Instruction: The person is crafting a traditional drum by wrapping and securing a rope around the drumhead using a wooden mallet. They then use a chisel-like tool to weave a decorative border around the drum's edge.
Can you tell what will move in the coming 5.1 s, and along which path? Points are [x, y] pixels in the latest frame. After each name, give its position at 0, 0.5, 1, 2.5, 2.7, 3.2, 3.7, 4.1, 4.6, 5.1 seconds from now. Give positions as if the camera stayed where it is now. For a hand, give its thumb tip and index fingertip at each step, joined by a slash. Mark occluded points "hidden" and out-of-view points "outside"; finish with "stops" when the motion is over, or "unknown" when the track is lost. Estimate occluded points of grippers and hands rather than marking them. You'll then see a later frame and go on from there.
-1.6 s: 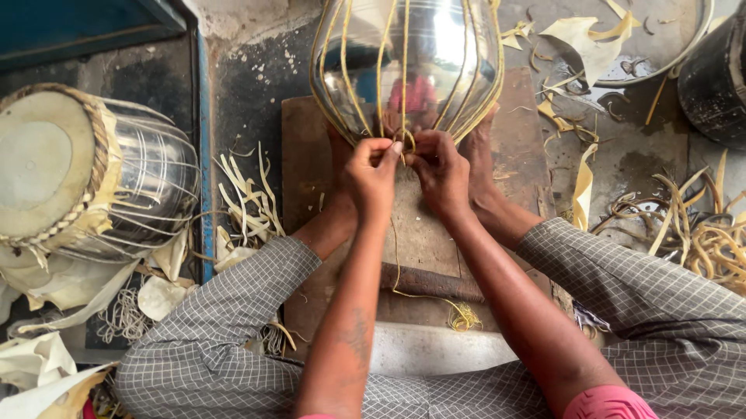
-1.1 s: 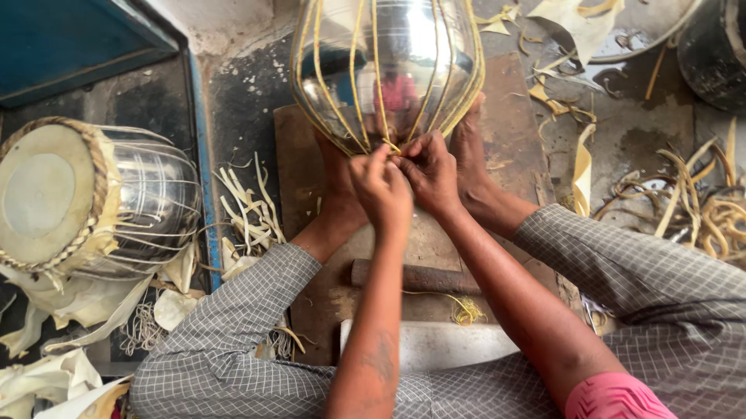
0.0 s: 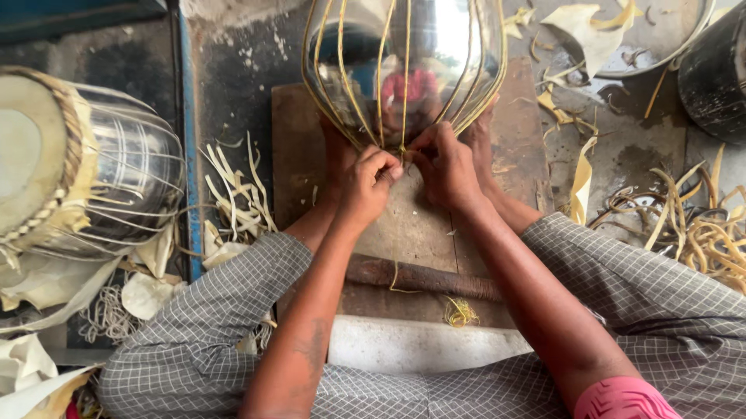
steel tabla drum with pale skin head: [403, 64] [404, 68] hidden [413, 76] [413, 77] [437, 82] [414, 75] [407, 71] [403, 69] [410, 70]
yellow lacing rope: [403, 154] [396, 143] [418, 160] [492, 133] [496, 137] [480, 193] [492, 185] [480, 146] [485, 143] [471, 174]
left hand: [400, 168]/[396, 168] [417, 165]/[404, 163] unknown
right hand: [410, 154]/[426, 142] [409, 144]/[420, 139] [377, 214]/[381, 206] [475, 146]/[485, 144] [491, 150]/[500, 147] [442, 275]/[450, 279] [569, 186]/[562, 191] [489, 118]/[495, 108] [484, 131]/[491, 128] [448, 222]/[449, 217]

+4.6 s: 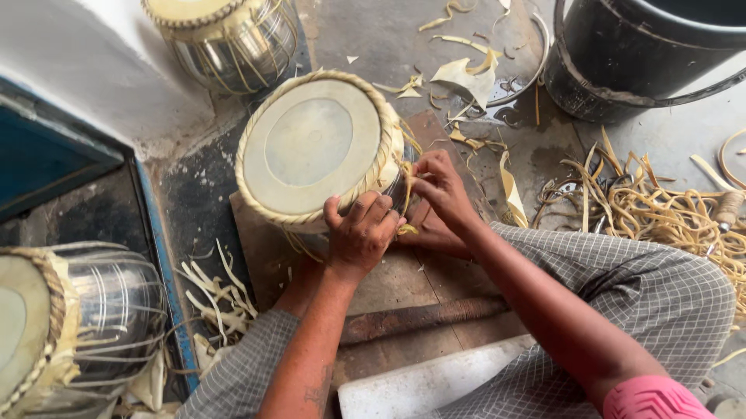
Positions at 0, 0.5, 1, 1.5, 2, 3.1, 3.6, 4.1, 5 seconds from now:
steel tabla drum with pale skin head: [323, 161] [329, 158] [328, 158] [324, 156] [320, 163] [324, 162] [331, 149] [324, 160] [355, 118]
dark wooden mallet stick: [424, 318] [424, 318] [424, 318] [424, 318] [424, 318] [430, 326] outside outside [574, 217]
yellow lacing rope: [407, 192] [410, 219] [420, 211] [404, 181] [408, 192] [404, 204] stops
left hand: [402, 221]/[392, 221] [404, 222]/[396, 195] [411, 203]/[403, 203] [399, 199]/[398, 198] [401, 196]/[400, 196] [355, 197]/[339, 168] [344, 162]/[336, 142] [352, 166]/[333, 152] [319, 125]/[301, 100]
right hand: [407, 181]/[412, 177] [413, 263]/[412, 259] [435, 228]/[438, 221] [406, 178]/[406, 170] [399, 176]/[405, 174] [462, 331]/[437, 306] outside outside [576, 185]/[546, 173]

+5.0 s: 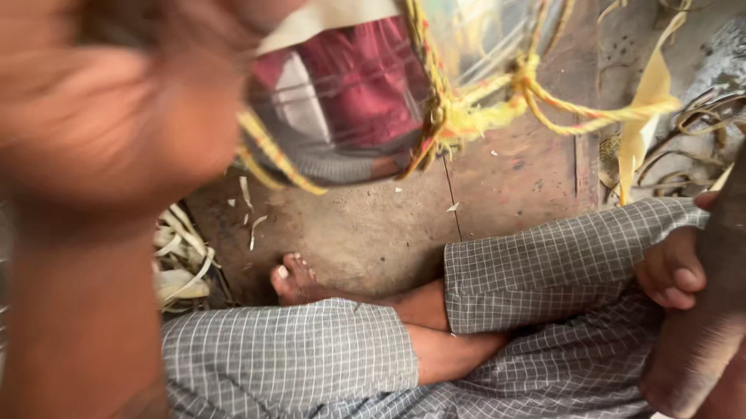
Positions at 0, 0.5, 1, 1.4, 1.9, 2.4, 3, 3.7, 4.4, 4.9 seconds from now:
steel tabla drum with pale skin head: [373, 76] [317, 156] [346, 170] [366, 173] [407, 178] [381, 209] [372, 222] [357, 235] [355, 213] [357, 222]
dark wooden mallet stick: [711, 297] [681, 278] [745, 387] [709, 167] [441, 202] outside outside [702, 331] [397, 412] outside
left hand: [268, 91]/outside [384, 325]/[388, 309] [270, 200]/[202, 166] [252, 190]/[204, 148] [262, 167]/[249, 126] [280, 270]/[214, 235] [250, 217]/[237, 174] [254, 283]/[226, 244] [254, 315]/[235, 258] unknown
right hand: [742, 234]/[693, 190] [651, 328]/[626, 260] [662, 368]/outside [617, 164]/[710, 2] [412, 200]/[368, 64] [401, 402]/[372, 292] [680, 355]/outside [569, 356]/[682, 294] outside/[431, 418] outside

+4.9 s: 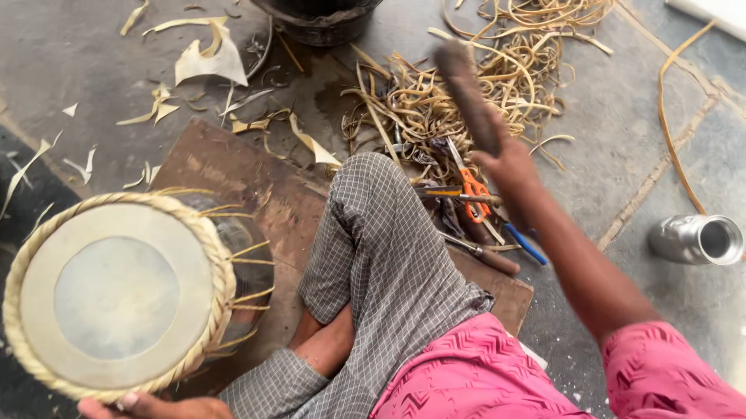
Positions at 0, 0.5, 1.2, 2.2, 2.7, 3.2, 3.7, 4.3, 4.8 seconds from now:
steel tabla drum with pale skin head: [147, 289] [144, 292] [160, 298] [189, 285] [195, 281] [192, 295] [196, 288] [193, 293] [201, 302]
dark wooden mallet stick: [484, 130] [471, 154] stops
long metal chisel with cord wrap: [460, 196] [424, 202] [346, 215] [270, 279] [254, 265] [252, 234] [292, 266] [229, 245] [261, 266]
right hand: [473, 163]/[490, 117] [462, 181]/[455, 169] [339, 188]/[330, 185] [234, 338]/[207, 344] [221, 303]/[215, 306] [222, 302]/[209, 301] [236, 334]/[214, 338] [198, 318]/[175, 322] [221, 329]/[205, 334]

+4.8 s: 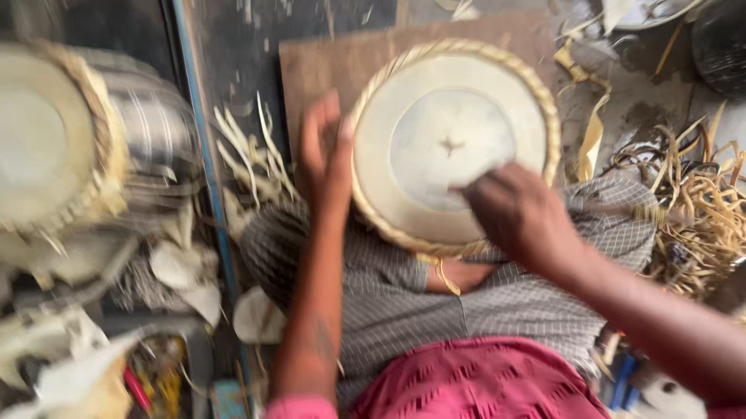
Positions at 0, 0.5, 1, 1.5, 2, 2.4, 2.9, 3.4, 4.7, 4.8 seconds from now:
steel tabla drum with pale skin head: [451, 148] [457, 137] [453, 150] [456, 153] [461, 150] [464, 154] [487, 163] [484, 149] [466, 163] [462, 163]
long metal chisel with cord wrap: [571, 206] [551, 237] [550, 196] [569, 188] [577, 247] [578, 244] [570, 270] [568, 207] [658, 182] [648, 197]
left hand: [353, 119]/[336, 87] [357, 131]/[346, 102] [374, 105]/[371, 66] [369, 140]/[349, 107] [380, 105]/[378, 70] [380, 110]/[376, 77] [413, 105]/[406, 63] [388, 144]/[373, 109] [368, 149]/[362, 118] [367, 148]/[361, 118]
right hand: [468, 198]/[460, 188] [457, 221]/[449, 214] [461, 199]/[450, 186] [470, 189]/[472, 187] [476, 238]/[463, 224] [476, 228]/[466, 219] [476, 248]/[460, 230] [474, 206]/[475, 197] [652, 170]/[657, 164] [643, 197]/[648, 186]

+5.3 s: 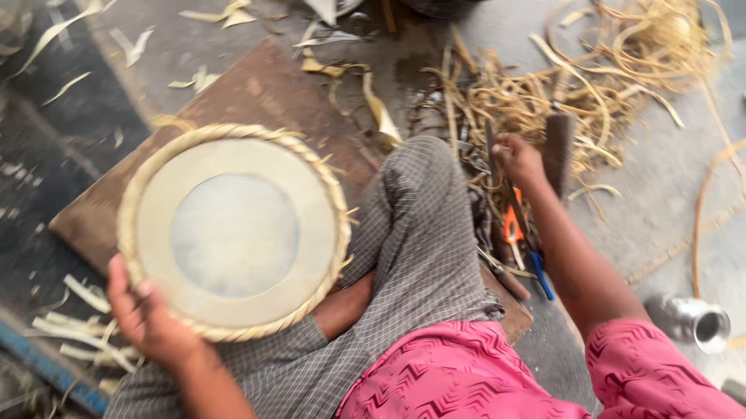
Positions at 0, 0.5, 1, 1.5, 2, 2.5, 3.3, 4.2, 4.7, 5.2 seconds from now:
steel tabla drum with pale skin head: [235, 233] [242, 220] [241, 215] [243, 213] [239, 211] [235, 215] [255, 234] [285, 251] [275, 277] [293, 233]
dark wooden mallet stick: [557, 169] [557, 169] [557, 169] [557, 169] [557, 169] [557, 178] [565, 205] [570, 211] stops
long metal chisel with cord wrap: [495, 157] [481, 130] hidden hidden hidden hidden hidden hidden hidden hidden
flat steel blade: hidden hidden [486, 181] [538, 158] [521, 173] hidden hidden hidden hidden hidden
left hand: [150, 284]/[117, 261] [138, 273]/[110, 249] [134, 273]/[106, 250] [134, 273]/[100, 245] [136, 272]/[101, 249] [133, 270]/[95, 253] [120, 353]/[38, 351] [365, 254]/[322, 190] [400, 363]/[345, 318] [207, 277]/[170, 254]
right hand: [495, 153]/[498, 142] [482, 143]/[487, 124] [497, 196]/[504, 176] [534, 172]/[543, 159] [523, 186]/[526, 182] [539, 178]/[539, 153] [548, 228]/[551, 215] [369, 205]/[354, 155] [349, 216]/[334, 176] [384, 184]/[354, 186]

